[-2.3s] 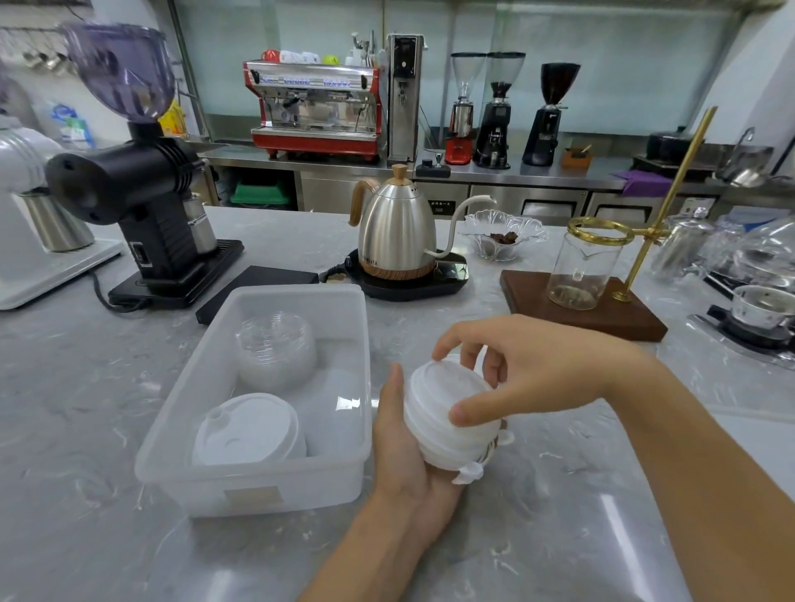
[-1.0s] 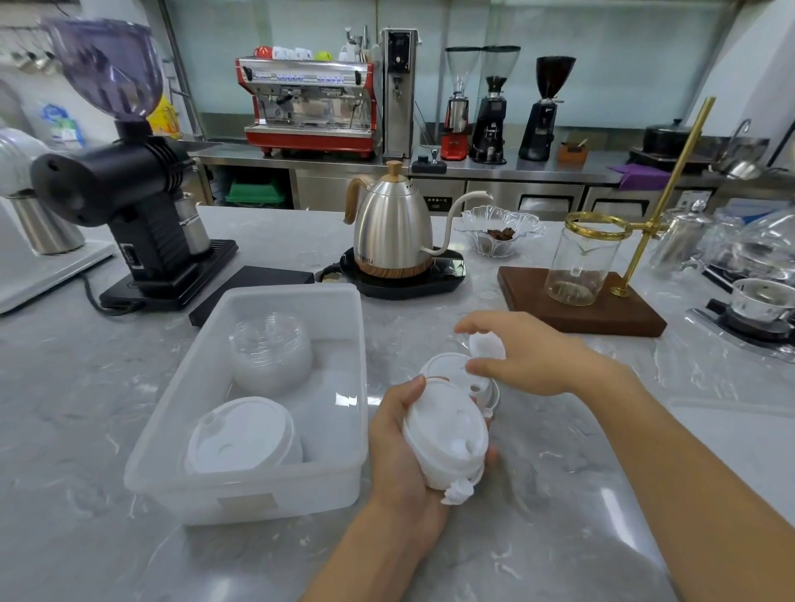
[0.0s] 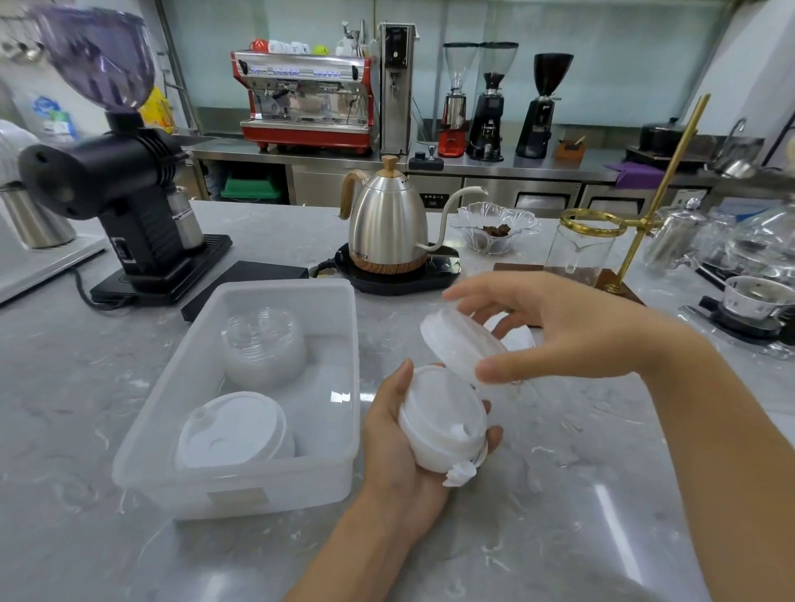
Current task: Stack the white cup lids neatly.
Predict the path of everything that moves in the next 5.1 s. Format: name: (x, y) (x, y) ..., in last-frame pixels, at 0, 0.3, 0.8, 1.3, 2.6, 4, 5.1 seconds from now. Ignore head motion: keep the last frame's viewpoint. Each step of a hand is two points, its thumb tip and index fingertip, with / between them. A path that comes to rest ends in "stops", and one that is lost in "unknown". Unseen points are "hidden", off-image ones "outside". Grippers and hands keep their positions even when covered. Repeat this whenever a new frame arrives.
white cup lid: (462, 345) (444, 392) (440, 401) (448, 403) hidden hidden hidden
white cup lid: (512, 334) (512, 334) (512, 334) (512, 334) (482, 363) (451, 397) hidden
white cup lid: hidden hidden hidden hidden hidden (502, 337) (461, 393)
left hand: (424, 360)/(470, 369) (397, 351)/(472, 357) (422, 355)/(464, 355) (430, 365)/(463, 379) (433, 364)/(474, 369) (432, 367)/(460, 376) (427, 357)/(478, 362)
right hand: (471, 373)/(439, 296) (443, 436)/(415, 354) (426, 442)/(421, 367) (516, 304)/(517, 277) (476, 411)/(445, 328) (497, 324)/(501, 289) (462, 429)/(435, 358)

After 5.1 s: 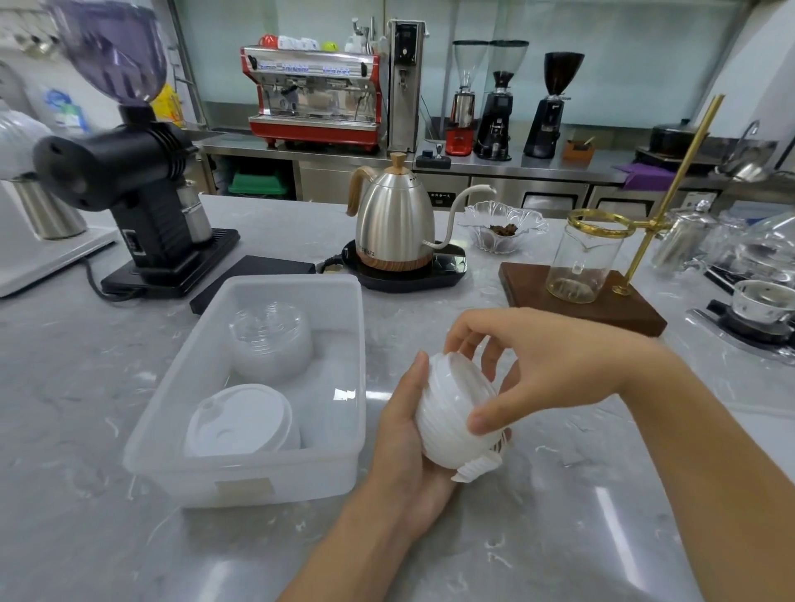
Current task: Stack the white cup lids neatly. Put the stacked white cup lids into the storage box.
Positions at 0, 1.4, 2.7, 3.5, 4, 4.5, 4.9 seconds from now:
stack of white cup lids: (455, 416) (379, 302) (301, 398) (293, 371) (297, 371) (293, 385) (288, 381)
left hand: (434, 354)/(485, 361) (325, 234)/(405, 274) (302, 333)/(274, 377) (301, 426)/(267, 357) (295, 428)/(272, 376) (304, 426)/(287, 400) (316, 430)/(267, 388)
right hand: (468, 426)/(442, 356) (391, 360)/(372, 253) (285, 412)/(320, 366) (286, 407)/(314, 361) (332, 400)/(313, 352) (324, 392)/(301, 351) (295, 397)/(314, 373)

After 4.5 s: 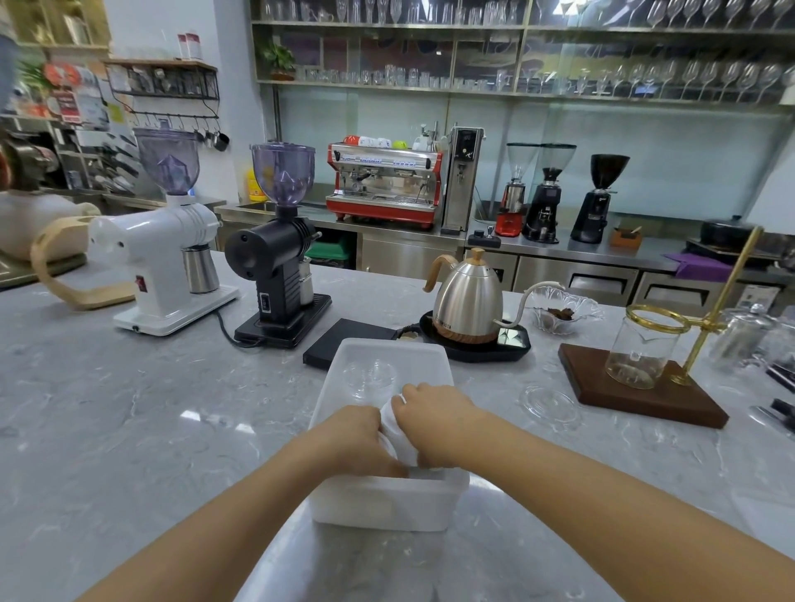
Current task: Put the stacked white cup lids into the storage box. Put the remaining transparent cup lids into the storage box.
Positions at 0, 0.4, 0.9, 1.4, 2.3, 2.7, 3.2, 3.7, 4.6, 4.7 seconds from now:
stack of white cup lids: (397, 431) (396, 426) (418, 434) stops
transparent cup lid: (550, 406) (550, 406) (550, 406) (550, 406) (569, 407) (570, 384) (470, 323) (373, 349) (372, 380) (374, 382)
left hand: (412, 464)/(395, 442) (422, 469)/(384, 430) (445, 379)/(435, 361) (557, 442)/(541, 417) (575, 426)/(547, 395) (547, 401)/(535, 371) (445, 324)/(435, 306) (348, 339)/(350, 331) (362, 388)/(361, 370) (361, 390)/(361, 373)
right hand: (421, 440)/(401, 403) (402, 441)/(412, 423) (503, 374)/(501, 377) (567, 434)/(578, 408) (566, 428)/(595, 394) (551, 412)/(608, 366) (451, 347)/(481, 295) (356, 365)/(383, 331) (361, 403)/(378, 358) (363, 406)/(380, 360)

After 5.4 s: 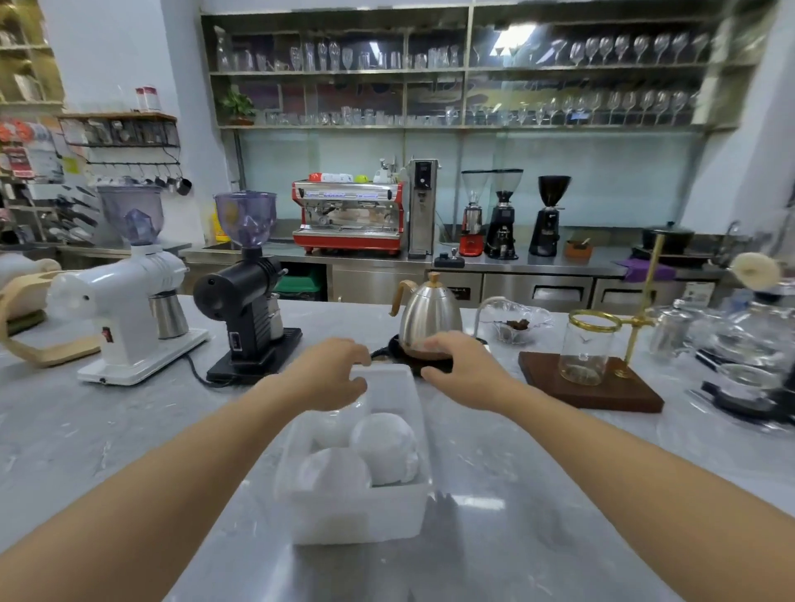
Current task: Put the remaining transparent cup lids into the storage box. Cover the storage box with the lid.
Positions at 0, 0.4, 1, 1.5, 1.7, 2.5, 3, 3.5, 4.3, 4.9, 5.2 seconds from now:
translucent rectangular box lid: outside outside outside outside outside outside outside (742, 385) (378, 365) (356, 339) (355, 370)
left hand: (364, 377)/(370, 360) (567, 431)/(569, 415) (754, 550)/(736, 508) (771, 575)/(720, 514) (765, 572)/(718, 512) (726, 552)/(721, 471) (706, 500)/(689, 399) (576, 355)/(590, 334) (308, 368)/(320, 357) (294, 328)/(308, 330) (290, 323)/(311, 343)
right hand: (425, 368)/(423, 342) (615, 429)/(607, 401) outside outside outside outside outside (752, 351)/(742, 383) (459, 362)/(431, 351) (425, 332)/(401, 324) (403, 354)/(396, 336)

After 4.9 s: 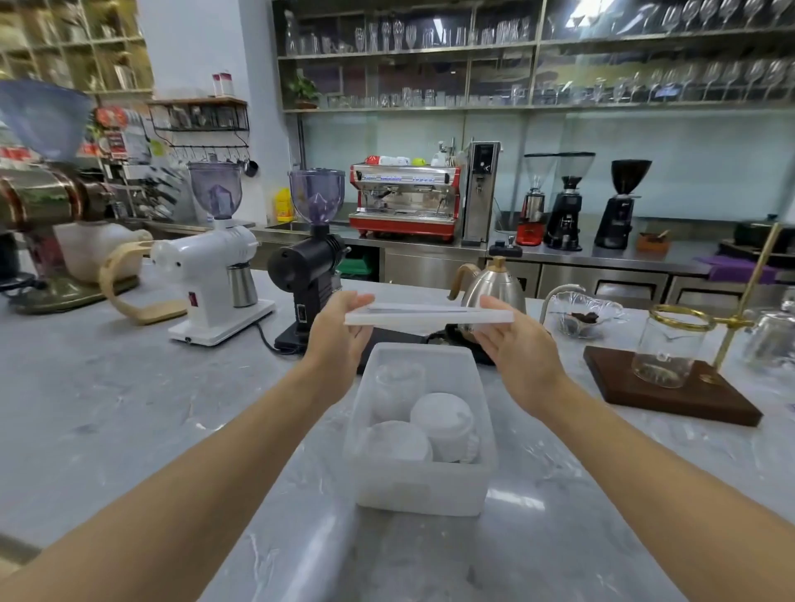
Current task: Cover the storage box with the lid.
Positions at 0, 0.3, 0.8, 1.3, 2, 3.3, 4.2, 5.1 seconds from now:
translucent plastic storage box: (421, 432) (421, 432) (421, 432) (421, 432) (421, 432) (421, 432) (423, 464) (503, 454)
translucent rectangular box lid: (429, 314) (424, 345) (415, 385) (418, 398) (419, 402) (424, 407) (422, 414) (501, 407)
left hand: (366, 301)/(379, 303) (362, 295)/(380, 317) (373, 326)/(382, 335) (382, 349)/(386, 357) (393, 379)/(382, 358) (408, 385)/(384, 385) (426, 380)/(398, 348) (508, 374)/(484, 352)
right hand: (496, 313)/(471, 303) (470, 335)/(463, 316) (445, 362)/(466, 339) (443, 379)/(463, 352) (444, 388)/(464, 357) (447, 385)/(462, 387) (436, 374)/(452, 349) (520, 375)/(539, 353)

